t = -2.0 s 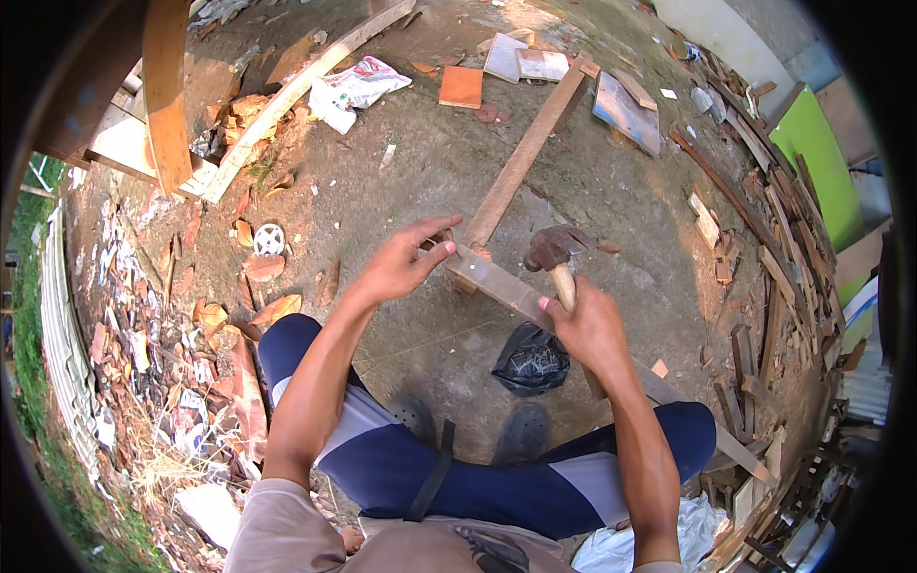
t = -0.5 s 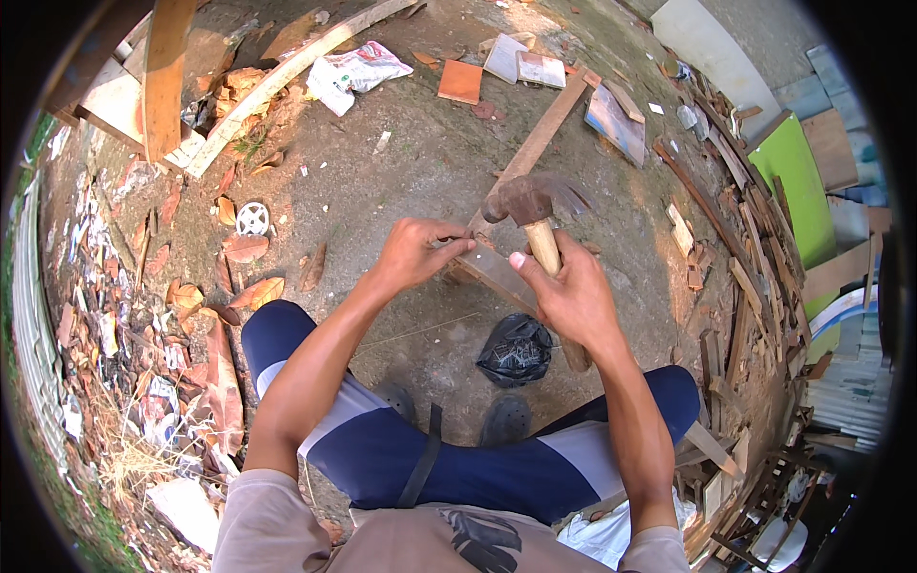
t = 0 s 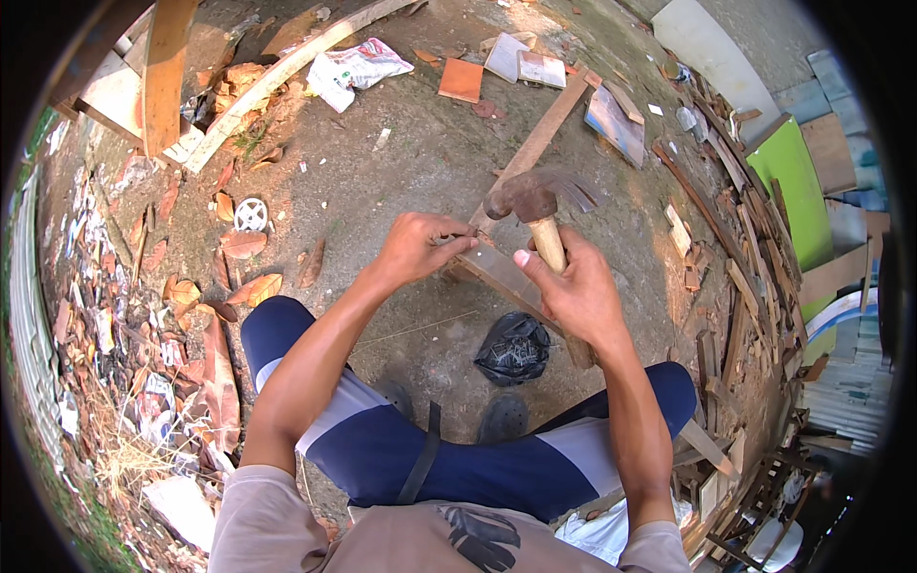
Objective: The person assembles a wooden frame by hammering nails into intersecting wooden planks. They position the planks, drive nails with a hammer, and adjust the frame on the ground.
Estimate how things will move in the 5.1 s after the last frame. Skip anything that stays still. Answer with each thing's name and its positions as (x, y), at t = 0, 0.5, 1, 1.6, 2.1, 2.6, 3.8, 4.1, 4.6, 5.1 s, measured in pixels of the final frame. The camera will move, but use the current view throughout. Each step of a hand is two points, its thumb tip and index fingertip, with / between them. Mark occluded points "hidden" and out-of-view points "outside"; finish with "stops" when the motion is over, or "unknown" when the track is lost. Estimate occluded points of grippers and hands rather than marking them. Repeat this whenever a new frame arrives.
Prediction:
claw hammer with wooden handle: (545, 232) (538, 240) (543, 241) (534, 253) (538, 251) (565, 241) (541, 260) (565, 250) (545, 249) (542, 255)
right hand: (518, 257)/(535, 253) (516, 265)/(534, 259) (521, 263)/(539, 251) (521, 276)/(540, 263) (530, 269)/(541, 262) (542, 266)/(551, 252) (531, 279)/(539, 264) stops

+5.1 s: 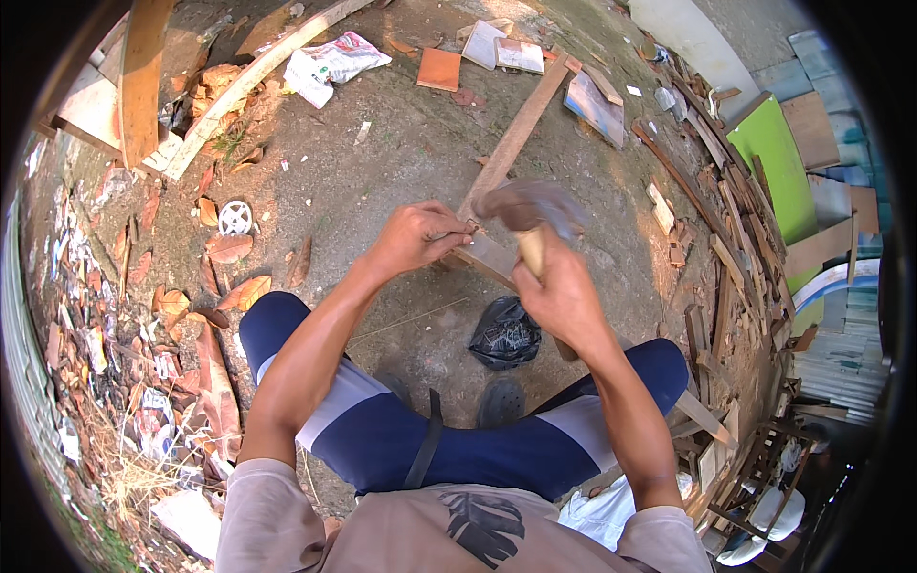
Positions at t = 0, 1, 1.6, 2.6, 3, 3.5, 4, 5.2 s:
claw hammer with wooden handle: (530, 241) (542, 236) (527, 250) (588, 215) (526, 269) (591, 250) (560, 269) (555, 300)
L-shaped wooden plank frame: (479, 251) (466, 243) (468, 244) (466, 245) (465, 246) (467, 247) (462, 249) (464, 275)
left hand: (461, 238)/(464, 231) (473, 276)/(463, 192) (475, 277)/(468, 192) (472, 281)/(464, 194) (473, 280)/(458, 195) (547, 327)/(546, 282) (533, 293)/(521, 282) (521, 274)/(470, 303)
right hand: (524, 261)/(529, 247) (531, 260)/(537, 244) (525, 270)/(532, 258) (555, 240)/(557, 232) (523, 294)/(525, 279) (579, 271)/(583, 256) (546, 310)/(551, 277) (554, 333)/(567, 312)

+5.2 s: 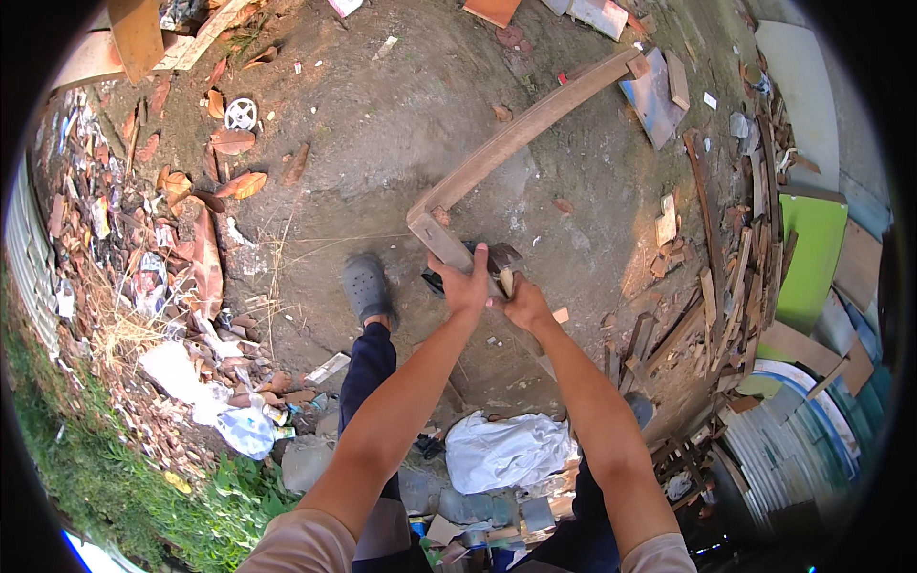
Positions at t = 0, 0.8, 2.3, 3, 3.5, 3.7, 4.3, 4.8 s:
claw hammer with wooden handle: (504, 274) (490, 142) (455, 120) (458, 130) (458, 115) (449, 119) (415, 156) (452, 174)
L-shaped wooden plank frame: (431, 228) (421, 230) (410, 205) (411, 210) (412, 203) (416, 204) stops
left hand: (477, 249)/(429, 250) (464, 247)/(439, 268) (460, 232)/(440, 253) (456, 235)/(448, 255) (456, 231)/(453, 250) (460, 228)/(455, 245) (467, 225)/(458, 238) (462, 228)/(452, 242)
right hand: (488, 303)/(512, 287) (498, 169)/(496, 134) (494, 146)/(474, 110) (490, 151)/(474, 116) (482, 143)/(472, 109) (460, 150)/(462, 122) (431, 182)/(419, 168) (457, 202)/(450, 174)

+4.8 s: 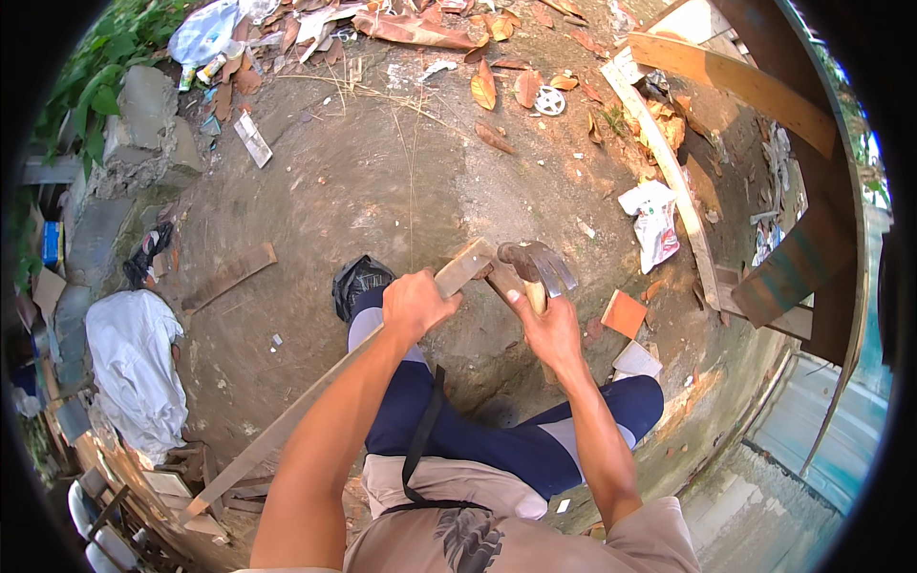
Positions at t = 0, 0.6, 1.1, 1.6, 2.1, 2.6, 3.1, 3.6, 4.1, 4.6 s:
claw hammer with wooden handle: (534, 286) (542, 295) (515, 303) (518, 315) (504, 319) (518, 303) (507, 310) (521, 309) (523, 294) (527, 280)
right hand: (513, 292)/(527, 285) (520, 290)/(528, 280) (499, 293)/(496, 305) (496, 296)/(493, 302) (480, 309)/(480, 317) (499, 287)/(497, 298) (492, 302)/(496, 296) (499, 293)/(502, 300) (512, 287)/(518, 274) (521, 288)/(529, 277)

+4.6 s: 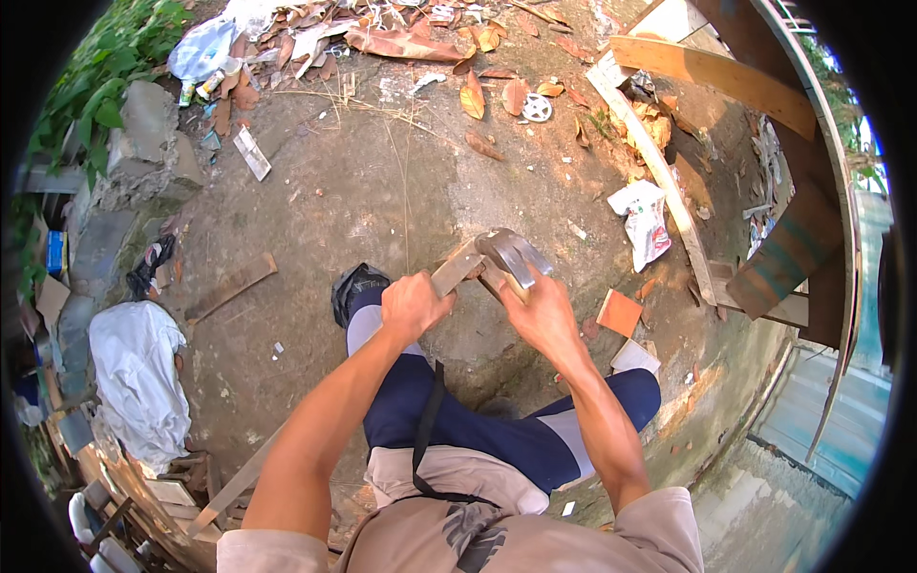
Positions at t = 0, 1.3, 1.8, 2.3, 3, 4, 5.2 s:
claw hammer with wooden handle: (516, 275) (525, 301) (516, 311) (510, 275) (577, 288) (511, 280) (590, 300)
right hand: (510, 283)/(518, 273) (501, 298)/(504, 292) (487, 298)/(491, 294) (499, 277)/(504, 268) (521, 275)/(525, 265) (516, 278)/(522, 283) (530, 276)/(539, 271)

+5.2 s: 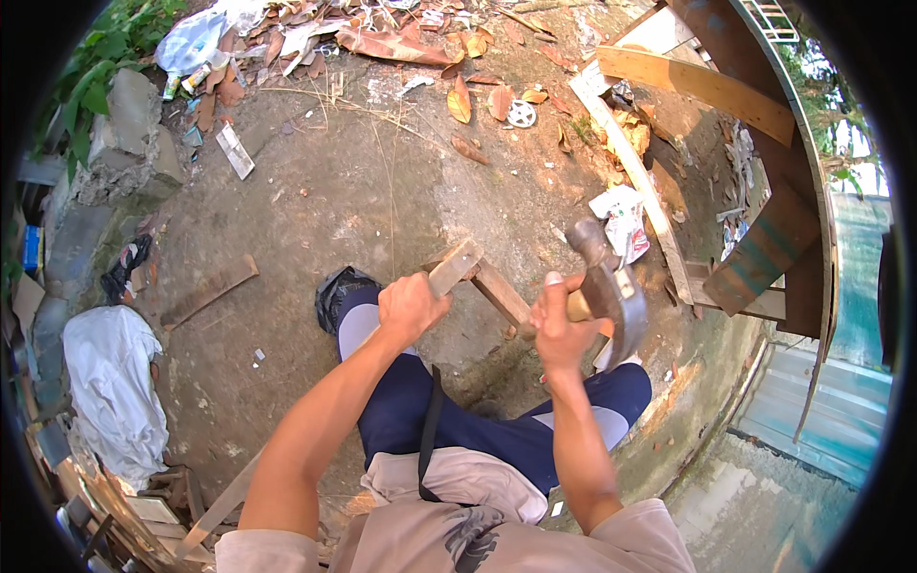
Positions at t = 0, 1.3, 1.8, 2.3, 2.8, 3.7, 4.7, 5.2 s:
claw hammer with wooden handle: (590, 298) (558, 275) (527, 322) (510, 317) (523, 325) (511, 307) stops
L-shaped wooden plank frame: (467, 254) (472, 257) (473, 279) (469, 283) (473, 281) (455, 250) stops
left hand: (447, 297)/(425, 293) (446, 301)/(427, 294) (450, 321)/(426, 296) (447, 326)/(426, 295) (448, 322)/(428, 298) (427, 310)/(397, 300) (430, 301)/(388, 298) (425, 309)/(384, 299)
right hand: (533, 276)/(540, 272) (511, 275)/(519, 277) (509, 304)/(512, 313) (498, 320)/(498, 323) (497, 315)/(500, 309) (500, 319)/(524, 320) (497, 312)/(519, 312) (503, 308)/(520, 313)

